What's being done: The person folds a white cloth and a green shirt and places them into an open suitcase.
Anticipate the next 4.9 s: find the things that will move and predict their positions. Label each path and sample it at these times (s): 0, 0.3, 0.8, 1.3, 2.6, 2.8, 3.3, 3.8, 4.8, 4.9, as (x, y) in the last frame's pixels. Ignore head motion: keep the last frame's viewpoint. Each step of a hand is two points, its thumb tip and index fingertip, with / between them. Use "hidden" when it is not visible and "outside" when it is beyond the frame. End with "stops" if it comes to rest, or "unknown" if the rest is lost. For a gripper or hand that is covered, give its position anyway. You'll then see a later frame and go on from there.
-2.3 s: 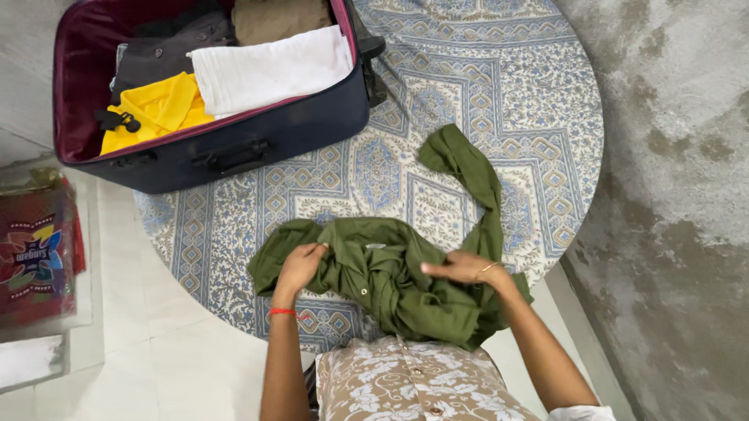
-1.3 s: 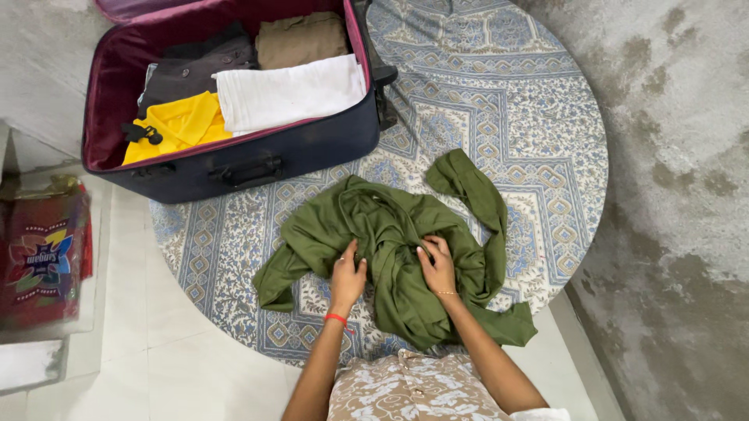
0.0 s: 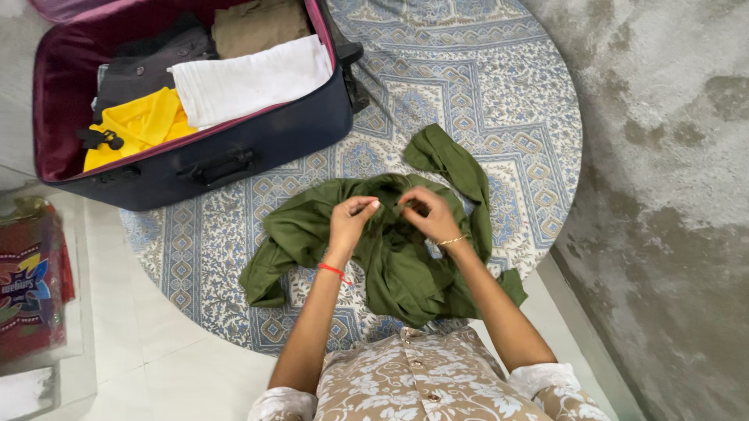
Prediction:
left hand: (377, 204)/(377, 199) (373, 209)/(374, 205) (372, 218)/(373, 214) (376, 232)/(368, 214) (375, 226)/(373, 224) (374, 226)/(370, 221) (356, 181)/(352, 165) (345, 205)/(340, 196) (378, 235)/(380, 235) (377, 235)/(381, 234)
right hand: (404, 211)/(403, 203) (385, 221)/(383, 213) (382, 224)/(381, 213) (381, 226)/(380, 215) (385, 225)/(383, 218) (384, 222)/(380, 205) (388, 214)/(395, 191) (406, 210)/(404, 204) (402, 233)/(402, 229) (400, 233)/(401, 231)

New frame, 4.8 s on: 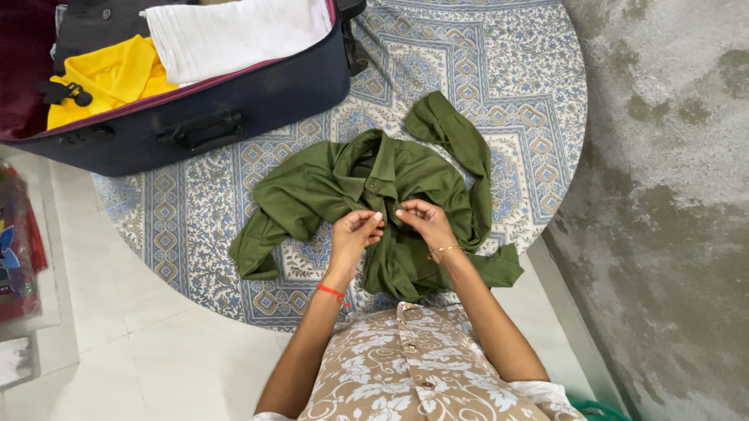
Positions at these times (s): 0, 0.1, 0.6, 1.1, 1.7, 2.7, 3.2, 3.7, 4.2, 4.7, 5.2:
olive green button-up shirt: (390, 228) (390, 230) (386, 232) (384, 227) (384, 228) (382, 231) (379, 232) (381, 232) (379, 228) (349, 279) (360, 244)
left hand: (377, 216)/(379, 216) (376, 216)/(380, 215) (376, 216)/(380, 216) (378, 212)/(380, 214) (380, 211)/(382, 214) (374, 214)/(375, 215) (372, 212)/(373, 214) (377, 224)/(370, 217) (309, 200)/(264, 170) (264, 222)/(259, 223) (261, 198)/(284, 193)
right hand: (401, 214)/(402, 210) (400, 214)/(401, 212) (387, 220)/(391, 214) (388, 221)/(391, 214) (394, 218)/(392, 214) (382, 222)/(386, 212) (380, 223)/(386, 210) (387, 223)/(393, 218) (416, 213)/(429, 177) (376, 297)/(379, 280) (420, 237)/(428, 216)

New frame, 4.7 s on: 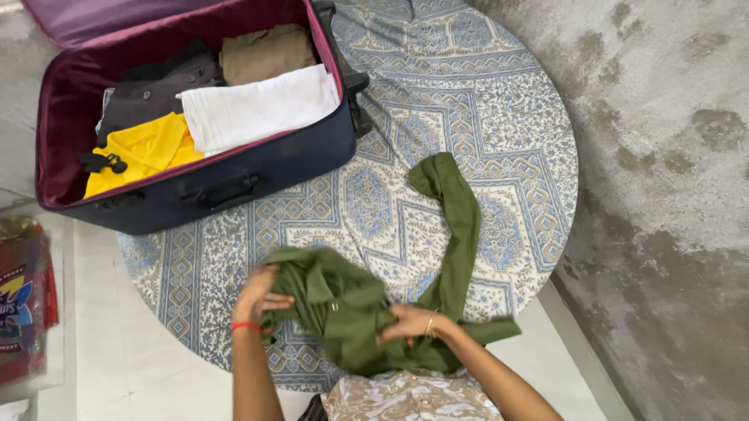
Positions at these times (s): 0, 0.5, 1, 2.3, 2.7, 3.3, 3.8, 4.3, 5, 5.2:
olive green button-up shirt: (357, 322) (367, 286) (395, 290) (388, 218) (387, 223) (400, 230) (407, 231) stops
left hand: (274, 267)/(269, 268) (273, 244)/(294, 238) (261, 240)/(254, 233) (322, 262)/(317, 260) (349, 279)/(334, 260) (325, 269)/(328, 254) (385, 289)/(375, 274) (409, 253)/(409, 244) (411, 241)/(410, 238) (413, 241)/(415, 239)
right hand: (383, 339)/(386, 322) (424, 277)/(431, 257) (485, 277)/(470, 257) (486, 282)/(486, 268) (401, 284)/(400, 282) (474, 258)/(453, 260) (444, 316)/(442, 300) (422, 240)/(431, 234) (429, 239)/(430, 235) (421, 242)/(425, 239)

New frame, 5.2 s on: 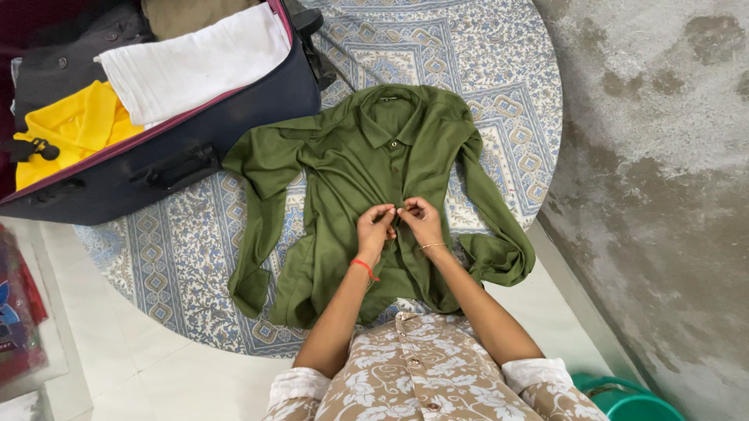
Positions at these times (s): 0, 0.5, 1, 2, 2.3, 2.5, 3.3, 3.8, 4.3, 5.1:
olive green button-up shirt: (387, 201) (388, 202) (383, 203) (386, 205) (385, 204) (385, 204) (384, 213) (382, 215) (382, 225) (385, 155)
left hand: (392, 211)/(393, 208) (389, 211)/(390, 207) (389, 213)/(388, 209) (390, 213)/(390, 210) (388, 213)/(389, 212) (387, 213)/(388, 212) (388, 224)/(391, 219) (332, 170)/(335, 163) (333, 150)/(331, 136) (345, 60)/(325, 7)
right hand: (401, 211)/(405, 206) (400, 212)/(400, 206) (405, 215)/(401, 207) (396, 221)/(400, 211) (395, 221)/(398, 212) (395, 222)/(396, 214) (400, 225)/(400, 218) (434, 155)/(433, 151) (450, 136)/(459, 127) (449, 68)/(466, 28)

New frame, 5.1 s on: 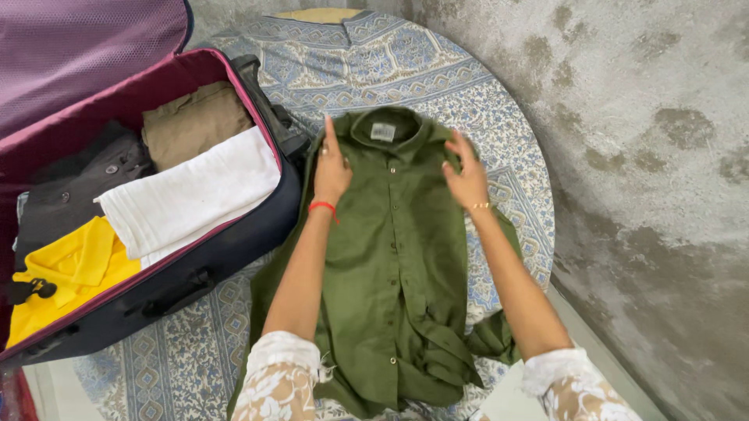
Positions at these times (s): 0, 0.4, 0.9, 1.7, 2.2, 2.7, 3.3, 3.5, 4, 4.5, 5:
olive green button-up shirt: (392, 251) (395, 262) (393, 259) (399, 268) (396, 267) (396, 262) (396, 260) (397, 263) (398, 270) (393, 264) (392, 261)
left hand: (344, 161)/(323, 118) (373, 275)/(359, 246) (345, 352)/(327, 331) (361, 378)/(339, 358) (421, 390)/(413, 369) (404, 384)/(406, 375) (368, 417)/(375, 389) outside/(388, 385) (407, 340)/(406, 326) (392, 253)/(390, 247) (396, 248)/(396, 246)
right hand: (447, 164)/(460, 128) (449, 265)/(448, 251) (465, 323)/(475, 303) (489, 360)/(490, 333) (458, 355)/(452, 326) (440, 387)/(426, 370) (451, 402)/(440, 377) (444, 407)/(427, 371) (421, 303)/(419, 295) (397, 260)/(407, 251) (408, 249)/(405, 247)

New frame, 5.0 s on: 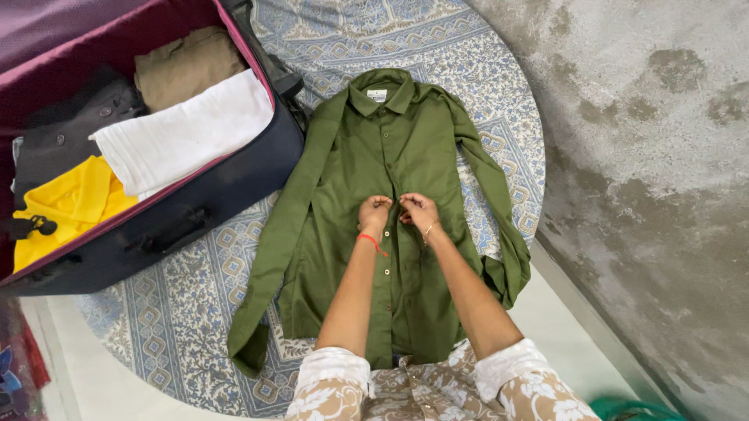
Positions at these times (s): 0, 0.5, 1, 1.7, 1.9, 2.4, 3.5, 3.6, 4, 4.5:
left hand: (391, 199)/(391, 197) (393, 197)/(391, 196) (392, 198)/(391, 194) (391, 198)/(387, 196) (390, 198)/(386, 196) (391, 199)/(387, 197) (387, 232)/(384, 229) (388, 230)/(386, 229) (390, 231)/(390, 229) (392, 232)/(393, 229)
right hand: (402, 199)/(400, 198) (403, 198)/(398, 197) (396, 201)/(397, 200) (395, 202)/(397, 200) (396, 202)/(396, 200) (397, 195)/(399, 200) (403, 228)/(406, 227) stops

